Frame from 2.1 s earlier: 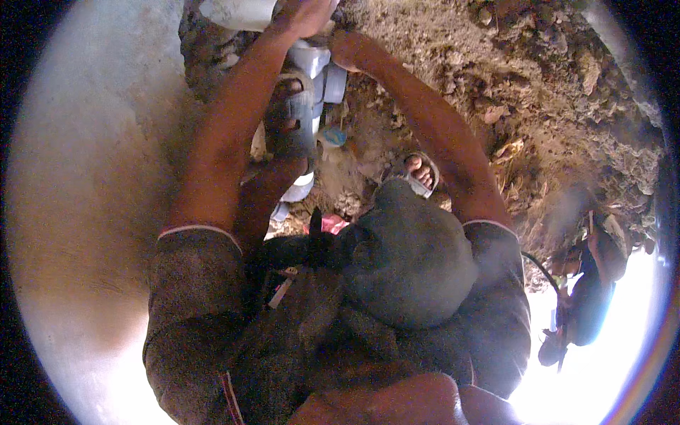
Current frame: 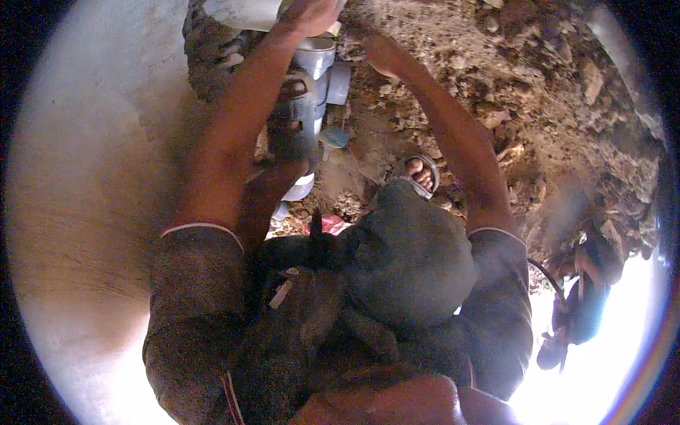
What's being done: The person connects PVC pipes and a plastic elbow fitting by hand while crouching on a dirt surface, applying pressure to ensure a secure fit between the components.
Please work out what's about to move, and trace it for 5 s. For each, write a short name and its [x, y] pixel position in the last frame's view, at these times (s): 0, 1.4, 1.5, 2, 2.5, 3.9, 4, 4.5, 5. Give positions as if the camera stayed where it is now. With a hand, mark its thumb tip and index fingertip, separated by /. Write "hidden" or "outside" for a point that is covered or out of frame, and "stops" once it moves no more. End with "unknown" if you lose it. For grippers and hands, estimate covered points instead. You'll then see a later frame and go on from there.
orange hacksaw blade: [353, 39] [346, 40] [339, 43] hidden hidden [344, 31] [344, 31] hidden hidden
left hand: [331, 11]/[329, 6] [309, 6]/outside [297, 18]/[293, 10] [243, 128]/[232, 107] [313, 40]/[313, 27] [338, 13]/[319, 20] [343, 13]/[324, 16] [346, 12]/[335, 11] [342, 23]/[326, 23]
right hand: [364, 55]/[363, 50] [341, 48]/[357, 33] [355, 50]/[364, 29] [413, 42]/[418, 18] [480, 88]/[487, 63] [348, 46]/[349, 35] [351, 44]/[350, 31] [339, 59]/[328, 47] [332, 63]/[331, 55]

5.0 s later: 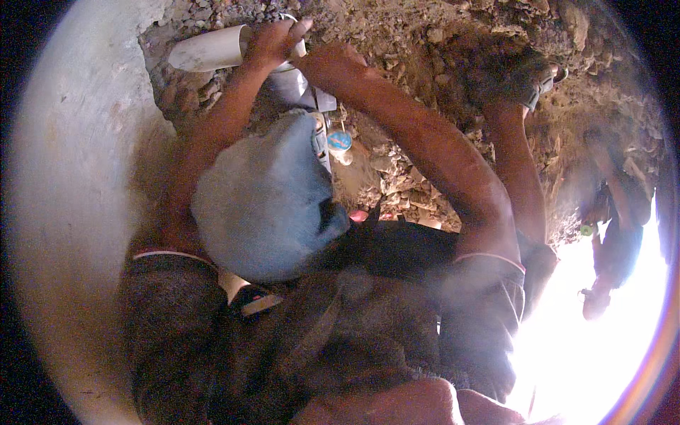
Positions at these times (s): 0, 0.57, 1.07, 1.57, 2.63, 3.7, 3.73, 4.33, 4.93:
orange hacksaw blade: hidden [305, 61] [312, 57] [320, 53] [320, 50] [325, 52] [325, 51] [323, 52] [318, 49]
left hand: [308, 28]/[293, 32] [309, 34]/[299, 36] [318, 22]/[297, 28] [312, 23]/[294, 28] [316, 20]/[301, 22] [318, 19]/[300, 27] [319, 20]/[302, 30] [317, 23]/[303, 25] [310, 28]/[301, 27]
right hand: [311, 72]/[308, 64] [320, 73]/[304, 58] [320, 57]/[295, 45] [331, 60]/[305, 53] [326, 53]/[314, 45] [340, 61]/[314, 52] [341, 62]/[315, 51] [338, 60]/[332, 55] [332, 61]/[332, 56]

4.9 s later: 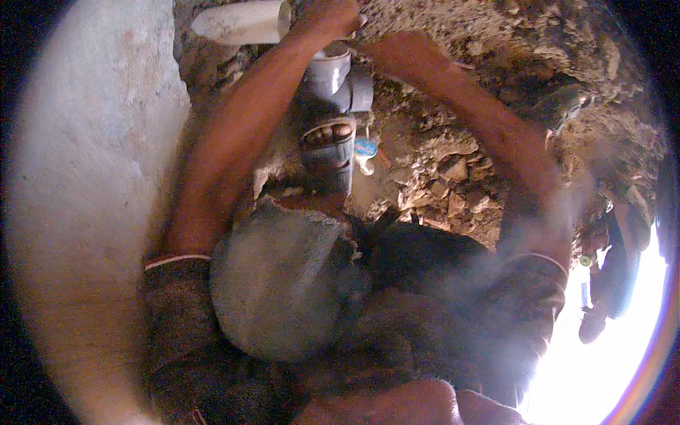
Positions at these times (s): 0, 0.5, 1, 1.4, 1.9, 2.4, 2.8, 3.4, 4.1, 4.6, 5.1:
orange hacksaw blade: [359, 47] [344, 45] [369, 45] [368, 48] [365, 45] [351, 51] [347, 52] [362, 55] [356, 49] [370, 49] [355, 46]
left hand: [352, 25]/[342, 24] [362, 17]/[347, 19] [359, 20]/[335, 18] [365, 26]/[338, 23] [355, 28]/[335, 32] [362, 20]/[340, 18] [369, 16]/[348, 16] [369, 16]/[347, 15] [376, 18]/[351, 26] [367, 17]/[344, 22] [370, 14]/[348, 20]
right hand: [372, 61]/[372, 57] [367, 57]/[348, 44] [371, 58]/[365, 51] [373, 59]/[364, 52] [381, 52]/[359, 49] [362, 69]/[345, 52] [361, 64]/[344, 52] [376, 63]/[356, 51] [372, 64]/[351, 49] [374, 60]/[363, 50] [375, 63]/[364, 51]

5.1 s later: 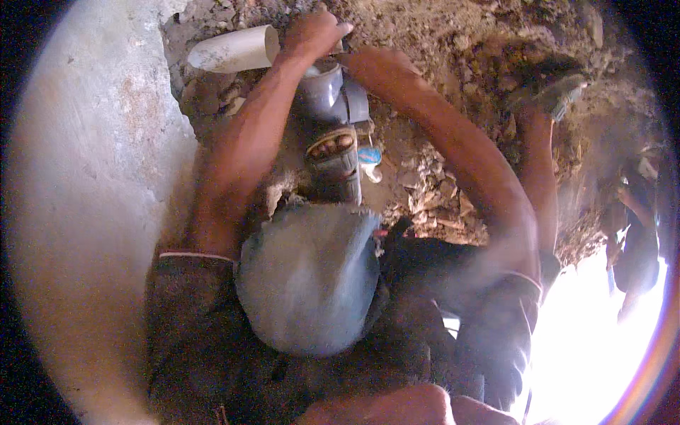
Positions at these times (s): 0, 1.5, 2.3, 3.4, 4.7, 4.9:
orange hacksaw blade: [342, 58] [343, 60] [358, 54] [372, 85] [369, 73] [378, 92]
right hand: [364, 72]/[352, 62] [364, 77]/[356, 68] [365, 78]/[353, 65] [341, 72]/[340, 82] [359, 76]/[350, 64] [351, 77]/[346, 73]

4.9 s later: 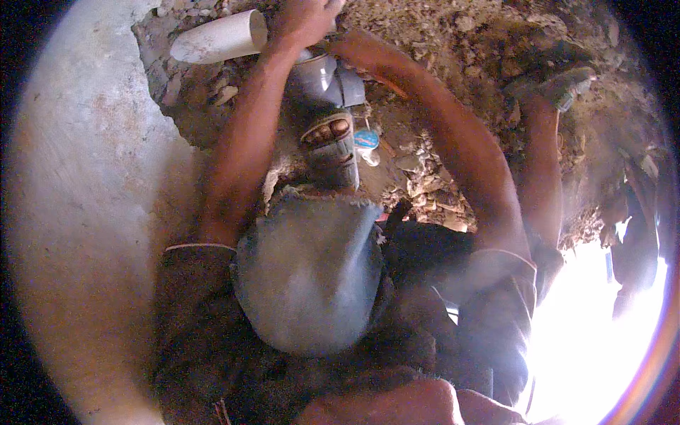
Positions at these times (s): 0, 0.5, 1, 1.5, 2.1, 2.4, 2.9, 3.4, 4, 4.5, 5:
orange hacksaw blade: [372, 74] [390, 74] [378, 84] [368, 73] [378, 77] [376, 69] [376, 78] [376, 79] [370, 81] [382, 83] [393, 94]

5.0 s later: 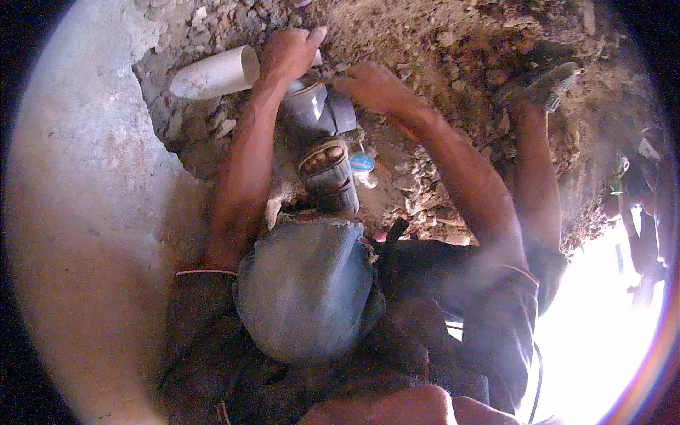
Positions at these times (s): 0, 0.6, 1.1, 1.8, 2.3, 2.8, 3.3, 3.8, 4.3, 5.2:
orange hacksaw blade: [388, 117] [380, 119] [362, 108] [358, 108] [377, 105] [367, 93] [365, 89] [357, 95] [362, 90] [374, 102]
right hand: [331, 82]/[335, 78] [335, 73]/[339, 74] [319, 74]/[330, 74] [331, 80]/[329, 78] [341, 87]/[334, 81] [336, 78]/[335, 74] [333, 86]/[337, 86] [321, 73]/[328, 71] [337, 80]/[334, 74] [333, 80]/[327, 72]

